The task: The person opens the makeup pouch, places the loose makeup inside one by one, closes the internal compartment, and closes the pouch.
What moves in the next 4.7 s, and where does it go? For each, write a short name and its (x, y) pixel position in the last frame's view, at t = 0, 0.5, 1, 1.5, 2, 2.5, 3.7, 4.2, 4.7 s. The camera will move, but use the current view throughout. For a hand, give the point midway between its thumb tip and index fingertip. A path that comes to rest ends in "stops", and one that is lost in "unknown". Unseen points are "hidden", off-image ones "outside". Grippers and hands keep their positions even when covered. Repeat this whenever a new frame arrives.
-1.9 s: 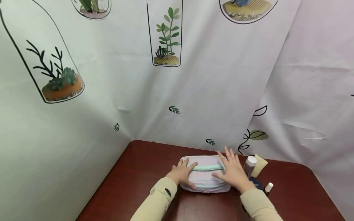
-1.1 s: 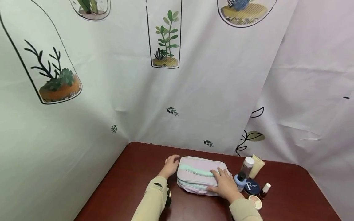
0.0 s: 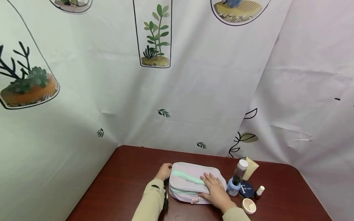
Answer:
left hand: (171, 170) (168, 170) (165, 178) (165, 188) (178, 195) (174, 190) (177, 182) (179, 190) (179, 208)
right hand: (197, 189) (196, 187) (196, 185) (195, 184) (195, 185) (205, 197) (204, 209) (203, 203) (196, 203)

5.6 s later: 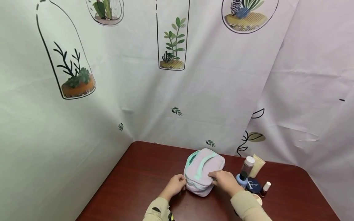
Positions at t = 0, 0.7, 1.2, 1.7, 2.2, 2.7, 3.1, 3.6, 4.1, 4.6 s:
left hand: (183, 187) (187, 188) (192, 190) (193, 186) (195, 184) (199, 188) (184, 173) (188, 180) unknown
right hand: (209, 182) (205, 179) (208, 176) (206, 173) (201, 172) (206, 177) (205, 185) (211, 189) (219, 180) (218, 189)

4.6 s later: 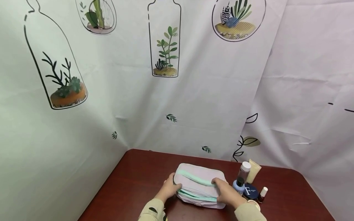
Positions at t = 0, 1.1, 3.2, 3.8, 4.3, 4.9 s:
small brown bottle with white cap: (262, 195) (262, 195) hidden (253, 174) (236, 170) (205, 168)
left hand: (176, 181) (177, 164) (181, 165) stops
right hand: (215, 196) (222, 170) unknown

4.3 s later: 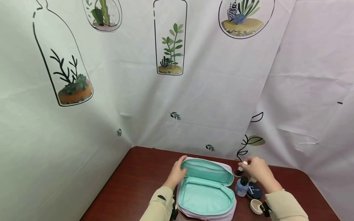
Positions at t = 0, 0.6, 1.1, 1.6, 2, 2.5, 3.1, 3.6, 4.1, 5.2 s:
small brown bottle with white cap: (241, 169) (209, 166) (199, 162) (197, 164) (196, 165) (193, 167) (190, 168) (189, 168) hidden hidden
right hand: (241, 169) (210, 164) (200, 163) (197, 165) (197, 167) (193, 169) (192, 173) (194, 171) (199, 167) (257, 204)

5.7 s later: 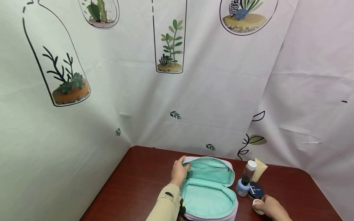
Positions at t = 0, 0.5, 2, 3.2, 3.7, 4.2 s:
small round cream concealer pot: (258, 206) (260, 192) (202, 168) (199, 175) stops
right hand: (257, 209) (260, 194) (200, 170) (204, 174) (264, 178) (256, 194)

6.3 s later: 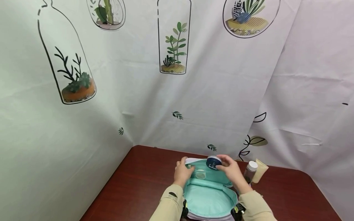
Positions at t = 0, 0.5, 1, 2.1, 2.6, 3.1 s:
round navy powder jar: (214, 163) (206, 168) (213, 171) (217, 176) stops
right hand: (216, 163) (205, 169) (211, 174) (247, 166) (265, 170) (265, 169)

